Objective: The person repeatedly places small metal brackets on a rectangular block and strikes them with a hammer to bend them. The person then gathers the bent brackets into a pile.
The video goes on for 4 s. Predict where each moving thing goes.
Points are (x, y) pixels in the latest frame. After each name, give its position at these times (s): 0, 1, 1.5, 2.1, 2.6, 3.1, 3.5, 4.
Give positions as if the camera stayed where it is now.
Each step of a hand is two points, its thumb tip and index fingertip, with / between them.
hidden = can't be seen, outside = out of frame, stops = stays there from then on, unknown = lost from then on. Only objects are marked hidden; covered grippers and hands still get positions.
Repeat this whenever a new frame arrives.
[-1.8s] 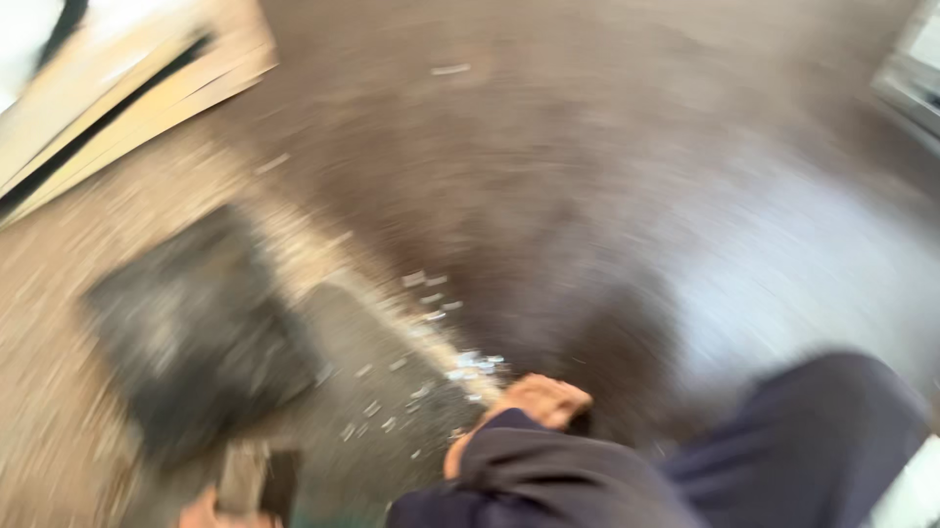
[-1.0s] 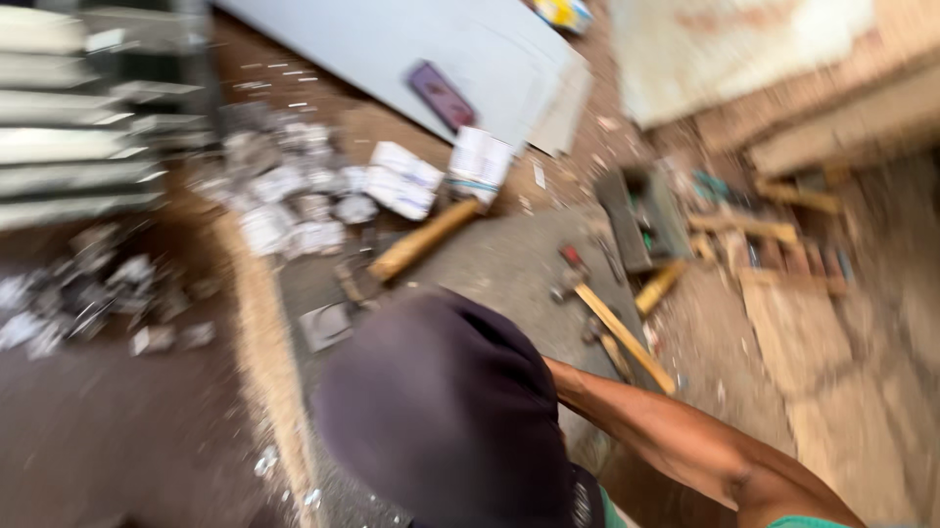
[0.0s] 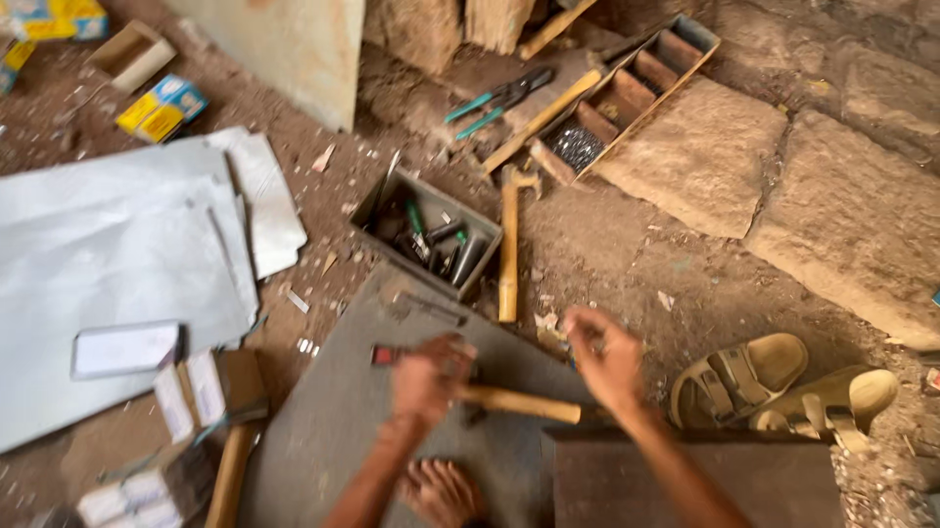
small wooden-handled ball-peen hammer: (507, 400) outside outside outside outside outside outside outside
left hand: (460, 357)/(460, 347) outside outside/(514, 496) unknown
right hand: (572, 325)/(571, 312) (458, 389)/(461, 380) (465, 501)/(469, 486) outside outside outside outside outside

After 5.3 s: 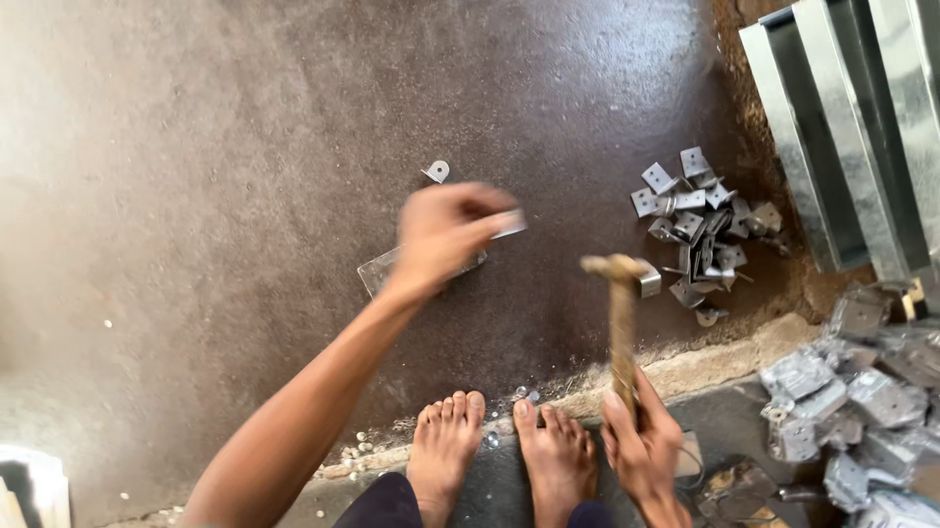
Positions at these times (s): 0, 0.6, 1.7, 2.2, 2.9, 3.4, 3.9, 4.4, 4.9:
small wooden-handled ball-peen hammer: (623, 334) (596, 302) (575, 266) (620, 328) (584, 280) (557, 283) (645, 360) (528, 284) (574, 255)
small metal bracket: (508, 223) (482, 195) (565, 131) stops
small metal bracket: (648, 282) (648, 282) (488, 239) (548, 106) stops
small metal bracket: (658, 179) (658, 179) (658, 179) (658, 179) (480, 240) (478, 216) (499, 106) stops
left hand: (521, 218)/(519, 207) (492, 207)/(478, 207) (473, 233)/(452, 219) (644, 182)/(637, 166) (468, 232)/(453, 236) (482, 198)/(467, 208) (569, 224)/(573, 207) (458, 231)/(438, 238) (457, 237)/(439, 245)
right hand: (611, 398)/(621, 360) (590, 366)/(604, 326) (575, 333)/(577, 294) (610, 391)/(620, 355) (581, 350)/(576, 321) (572, 346)/(580, 308) (625, 424)/(637, 388) (541, 340)/(550, 300) (567, 330)/(569, 296)

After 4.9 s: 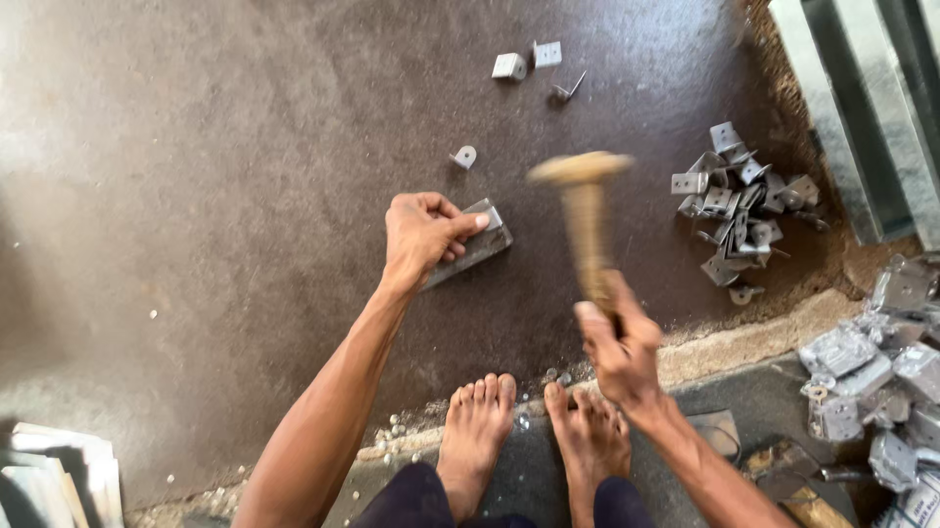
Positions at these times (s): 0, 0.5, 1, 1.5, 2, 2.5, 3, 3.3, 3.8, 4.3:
small wooden-handled ball-peen hammer: (590, 238) (611, 314) (658, 334) (553, 272) (660, 350) (594, 324) (568, 295) (567, 296) (576, 253) (586, 320)
small metal bracket: (489, 219) (482, 187) (475, 153) stops
small metal bracket: (687, 183) (687, 183) (566, 210) (483, 236) (460, 203) stops
small metal bracket: hidden hidden (684, 216) (684, 216) (569, 230) (460, 243) (473, 237) (477, 231) (478, 237) (476, 203)
left hand: (475, 230)/(457, 239) (551, 188)/(524, 191) (555, 208)/(568, 193) (474, 229)/(461, 237) (638, 234)/(659, 191) (451, 234)/(432, 251) (473, 243)/(480, 216) (479, 229)/(469, 207) (473, 237)/(458, 218) (490, 199)/(481, 169)
right hand: (589, 312)/(589, 278) (615, 380)/(624, 340) (651, 398)/(657, 361) (561, 331)/(569, 288) (645, 410)/(657, 371) (599, 381)/(606, 341) (576, 353)/(579, 313) (576, 358)/(578, 321) (583, 321)/(588, 277) (601, 377)/(613, 337)

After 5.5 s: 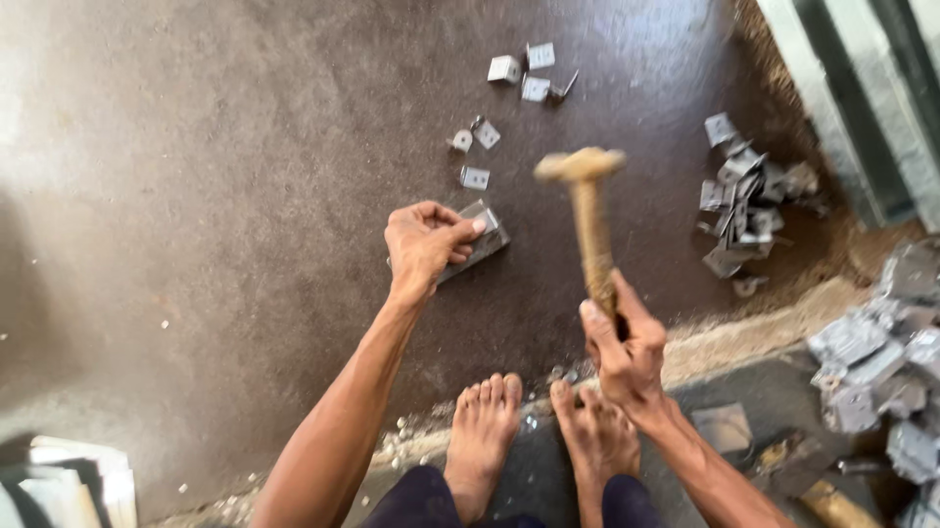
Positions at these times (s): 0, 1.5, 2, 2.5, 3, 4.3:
small wooden-handled ball-peen hammer: (593, 238) (585, 244) (669, 342) (675, 319) (558, 260) (780, 356)
small metal bracket: (485, 223) (425, 138) stops
small metal bracket: hidden (476, 228) (474, 132) stops
small metal bracket: (720, 129) (720, 129) (647, 165) (580, 198) (489, 214) (504, 128)
left hand: (480, 216)/(466, 220) (479, 218)/(465, 223) (725, 153)/(737, 118) (561, 192)/(571, 179) (478, 210)/(476, 206) (719, 271)/(719, 239)
right hand: (584, 305)/(590, 264) (577, 307)/(580, 269) (652, 399)/(664, 365) (662, 382)/(672, 348) (571, 318)/(580, 280) (720, 411)/(738, 376)

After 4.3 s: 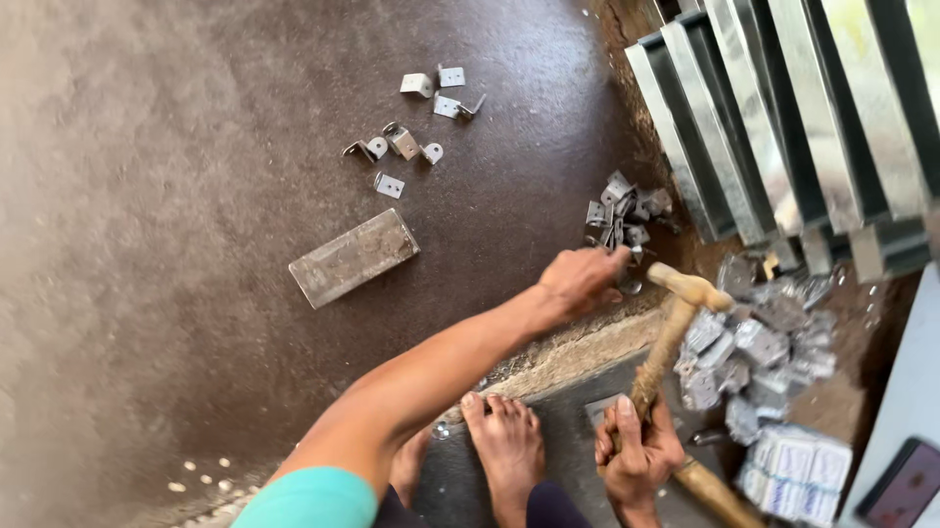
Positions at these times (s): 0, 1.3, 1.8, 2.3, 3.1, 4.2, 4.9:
small wooden-handled ball-peen hammer: (664, 352) (470, 268) (689, 364) (517, 308) (611, 334) (490, 308) (673, 390)
small metal bracket: (629, 285) (397, 246) (369, 189) stops
small metal bracket: hidden (609, 311) (514, 286) (414, 260) (382, 165) stops
small metal bracket: hidden hidden hidden hidden hidden (426, 270) (385, 195)
left hand: (612, 289)/(609, 263) (400, 238)/(385, 246) (613, 311)/(642, 318) (403, 255)/(386, 266) (570, 222)/(572, 201) (418, 264)/(399, 265) (659, 185)/(674, 162)
right hand: (624, 406)/(635, 375) (490, 317)/(493, 284) (655, 426)/(671, 395) (532, 365)/(529, 332) (599, 386)/(606, 353) (508, 360)/(504, 331) (649, 442)/(655, 417)

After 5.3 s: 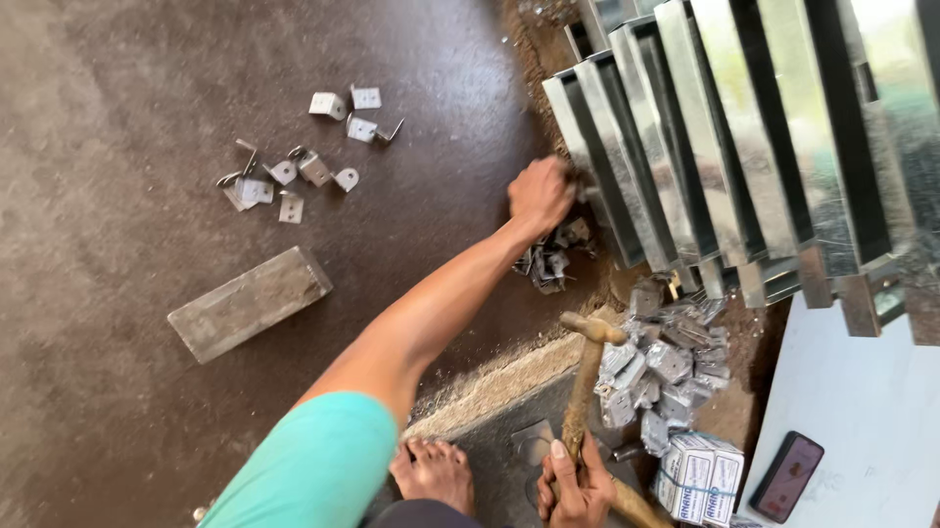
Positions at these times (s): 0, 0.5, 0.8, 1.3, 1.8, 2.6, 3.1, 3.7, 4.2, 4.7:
small wooden-handled ball-peen hammer: (582, 392) (632, 377) (601, 375) (413, 320) (372, 320) (383, 322) (570, 396) (453, 344) (437, 320) (435, 335)
small metal bracket: hidden hidden (536, 299) (281, 322) (310, 335) (319, 310) (271, 252) stops
small metal bracket: hidden hidden (506, 305) (506, 305) (506, 305) (506, 305) (463, 303) (401, 300) (308, 287) (287, 246)
left hand: (575, 181)/(570, 183) (577, 290)/(588, 284) (508, 289)/(490, 289) (280, 281)/(279, 275) (307, 302)/(311, 293) (300, 280)/(286, 285) (511, 302)/(511, 286) (383, 298)/(373, 293) (295, 291)/(280, 296) (331, 260)/(319, 265)
right hand: (560, 446)/(571, 416) (601, 418)/(606, 395) (576, 430)/(592, 400) (416, 381)/(421, 342) (379, 380)/(385, 339) (396, 382)/(408, 341) (546, 451)/(547, 430) (452, 408)/(458, 371) (427, 390)/(433, 349) (439, 399)/(451, 358)

